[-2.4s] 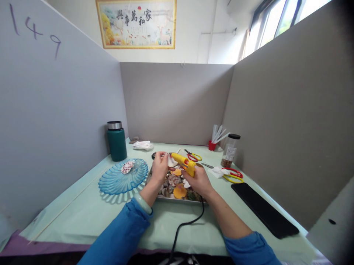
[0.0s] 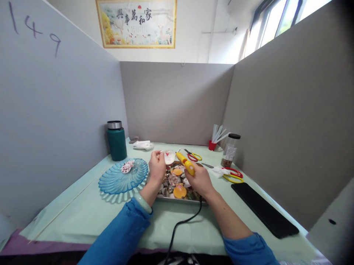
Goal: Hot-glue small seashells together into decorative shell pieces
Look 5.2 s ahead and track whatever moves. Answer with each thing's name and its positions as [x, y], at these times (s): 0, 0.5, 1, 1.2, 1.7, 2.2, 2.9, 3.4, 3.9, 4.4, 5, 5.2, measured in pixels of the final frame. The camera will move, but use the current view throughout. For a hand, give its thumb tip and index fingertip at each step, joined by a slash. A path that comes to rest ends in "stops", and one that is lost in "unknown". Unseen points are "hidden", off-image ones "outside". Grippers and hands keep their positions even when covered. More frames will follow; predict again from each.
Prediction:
yellow hot glue gun: [186, 163] [182, 176] [187, 180] stops
white and pink seashell piece: [169, 157] [173, 160] [181, 166] [183, 167] stops
left hand: [163, 152]/[162, 152] [169, 153]/[168, 153] [178, 158]/[177, 158] [180, 159]/[180, 156] [182, 160]/[183, 160] [183, 160]/[184, 162] [184, 161]/[186, 163] stops
right hand: [186, 170]/[185, 167] [183, 183]/[184, 176] [191, 162]/[190, 164] [191, 162]/[190, 165] [191, 163]/[191, 167] [190, 165]/[192, 169] stops

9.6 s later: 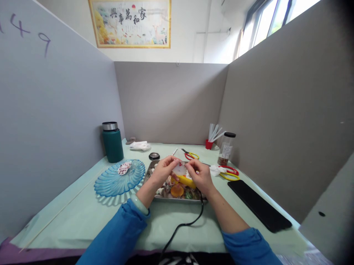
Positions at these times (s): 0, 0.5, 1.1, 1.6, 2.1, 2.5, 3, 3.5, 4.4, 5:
yellow hot glue gun: [184, 180] [184, 180] [182, 173] [190, 158] [184, 162] [184, 163] [184, 162] [183, 164] [184, 162] [183, 167]
white and pink seashell piece: [180, 169] [179, 169] [165, 159] [168, 160] [167, 158] [168, 159] [169, 159] [169, 161] [169, 160] [161, 156]
left hand: [181, 160]/[181, 163] [180, 160]/[180, 164] [165, 153]/[164, 154] [169, 156]/[168, 156] [168, 156]/[169, 156] [168, 155]/[169, 156] [170, 154]/[167, 155] [172, 156]/[169, 156] [172, 155]/[169, 156] [159, 153]/[157, 152]
right hand: [186, 165]/[188, 170] [186, 165]/[187, 171] [185, 178]/[183, 174] [185, 166]/[185, 162] [183, 170]/[184, 169] [182, 170]/[183, 168] [183, 169]/[184, 168] [182, 171]/[182, 167] [184, 169]/[185, 168] [183, 173]/[183, 170]

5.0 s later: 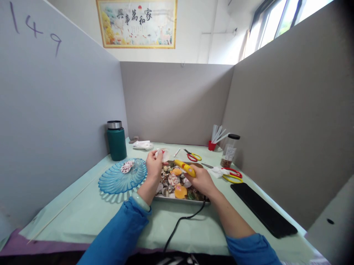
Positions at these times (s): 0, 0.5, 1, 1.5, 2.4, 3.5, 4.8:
yellow hot glue gun: [185, 168] [186, 175] [184, 177] [186, 183] stops
white and pink seashell piece: [164, 155] [166, 156] [169, 158] [181, 168] [181, 170] [182, 153] [179, 169]
left hand: [163, 152]/[160, 151] [166, 153]/[163, 152] [169, 153]/[165, 153] [183, 162]/[181, 160] [182, 161]/[183, 166] [185, 148]/[188, 151] [181, 160]/[182, 166]
right hand: [186, 173]/[186, 170] [188, 182]/[190, 179] [186, 185]/[187, 176] [188, 167]/[187, 167] [189, 168]/[188, 172] [189, 155]/[190, 157] [186, 166]/[185, 165]

